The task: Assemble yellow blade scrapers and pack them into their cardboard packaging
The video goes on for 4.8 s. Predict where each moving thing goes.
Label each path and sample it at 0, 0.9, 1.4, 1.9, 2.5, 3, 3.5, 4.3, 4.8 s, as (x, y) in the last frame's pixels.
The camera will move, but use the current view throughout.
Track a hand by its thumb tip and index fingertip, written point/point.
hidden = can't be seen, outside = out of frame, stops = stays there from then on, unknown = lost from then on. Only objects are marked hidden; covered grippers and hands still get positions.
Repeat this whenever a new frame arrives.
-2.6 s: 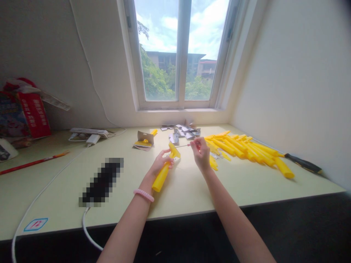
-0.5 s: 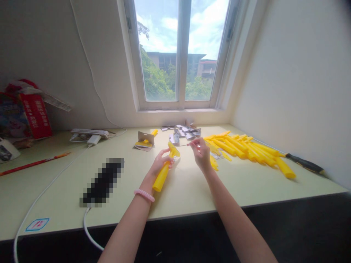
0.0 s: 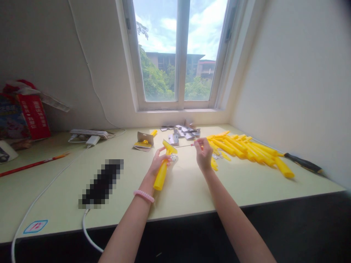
assembled yellow scraper: (163, 168) (163, 168) (163, 168) (163, 167) (160, 162) (158, 162) (158, 160) (155, 151) (166, 151)
small screwdriver: (192, 145) (189, 147) (189, 146) (189, 146) (194, 150) (195, 154) stops
folded cardboard packaging card: (173, 140) (173, 140) (173, 140) (173, 140) (173, 140) (173, 140) (178, 144) (189, 156) (183, 157)
left hand: (170, 157)/(166, 147) (171, 156)/(166, 145) (171, 156)/(167, 147) (171, 156)/(166, 147) (163, 151)/(155, 144) (158, 149)/(158, 145) (156, 150)/(162, 147) (147, 147)/(152, 144) (165, 149)/(166, 148)
right hand: (196, 142)/(195, 143) (193, 142)/(193, 144) (193, 142)/(193, 144) (191, 143)/(191, 144) (197, 148)/(195, 150) (179, 149)/(179, 144) unknown

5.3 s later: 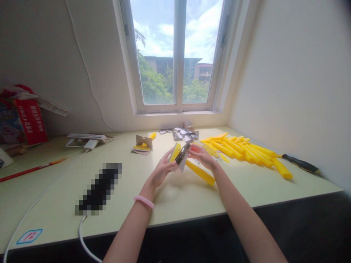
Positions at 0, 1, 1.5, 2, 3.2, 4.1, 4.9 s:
assembled yellow scraper: (192, 167) (154, 134) (150, 139) (149, 142) (146, 139) stops
folded cardboard packaging card: (182, 156) (147, 138) (143, 142) (140, 148) (132, 144) stops
yellow T-shaped scraper handle: hidden hidden hidden hidden (226, 150) (162, 154) (158, 167)
left hand: (176, 161)/(177, 151) (157, 143)/(152, 134) (157, 147)/(148, 140) (145, 154)/(144, 151) (148, 149)/(146, 142) (154, 144)/(153, 139) (156, 151)/(158, 151)
right hand: (189, 151)/(184, 149) (198, 145)/(194, 144) (193, 148)/(189, 148) (192, 150)/(187, 150) (219, 147)/(217, 148) (170, 166)/(166, 158) (206, 153)/(206, 153)

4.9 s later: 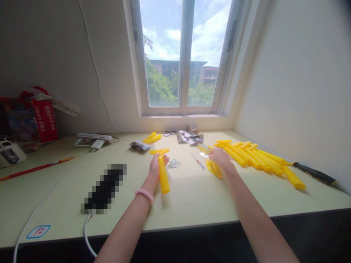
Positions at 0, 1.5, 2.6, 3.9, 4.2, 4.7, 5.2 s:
yellow T-shaped scraper handle: (162, 169) (165, 176) (166, 179) stops
flat metal scraper blade: (207, 156) (188, 151) (186, 150) (174, 155) stops
left hand: (160, 153)/(162, 154) (169, 157)/(171, 158) (173, 159)/(176, 161) stops
right hand: (211, 157)/(211, 157) (190, 147)/(190, 147) (191, 147)/(192, 147) (180, 155)/(181, 155) stops

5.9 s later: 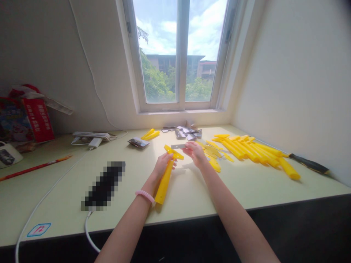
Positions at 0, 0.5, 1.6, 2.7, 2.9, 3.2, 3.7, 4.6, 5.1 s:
yellow T-shaped scraper handle: (166, 175) (165, 176) hidden (163, 179) (164, 178) (164, 177) (164, 177) (166, 184) (165, 184)
flat metal scraper blade: (180, 146) (172, 149) (167, 151) (166, 150) (168, 150) (173, 142) (173, 145) (181, 157) (173, 156)
right hand: (185, 144)/(187, 143) (177, 151)/(178, 150) (176, 154)/(175, 156) (175, 153)/(174, 156) (176, 151)/(175, 152) (181, 145)/(179, 146) (180, 148)/(180, 146) (177, 150)/(176, 152) (176, 153)/(173, 156)

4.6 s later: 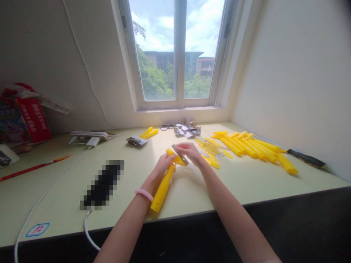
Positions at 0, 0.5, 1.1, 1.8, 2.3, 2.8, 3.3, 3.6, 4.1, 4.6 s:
yellow T-shaped scraper handle: (165, 181) (164, 182) (164, 180) (162, 179) (162, 177) stops
flat metal scraper blade: (180, 154) (171, 153) (170, 152) (165, 150) stops
left hand: (177, 155)/(176, 156) (173, 154)/(173, 156) (168, 151)/(167, 155) (161, 148)/(160, 153) (166, 150)/(167, 152) (161, 149)/(162, 152) stops
right hand: (176, 148)/(175, 149) (174, 151)/(172, 154) (174, 154)/(175, 156) (176, 154)/(175, 156) (177, 153)/(176, 155) (181, 148)/(178, 149) (201, 149)/(198, 147) (207, 148)/(205, 145) (212, 148)/(213, 144) (216, 146)/(214, 143)

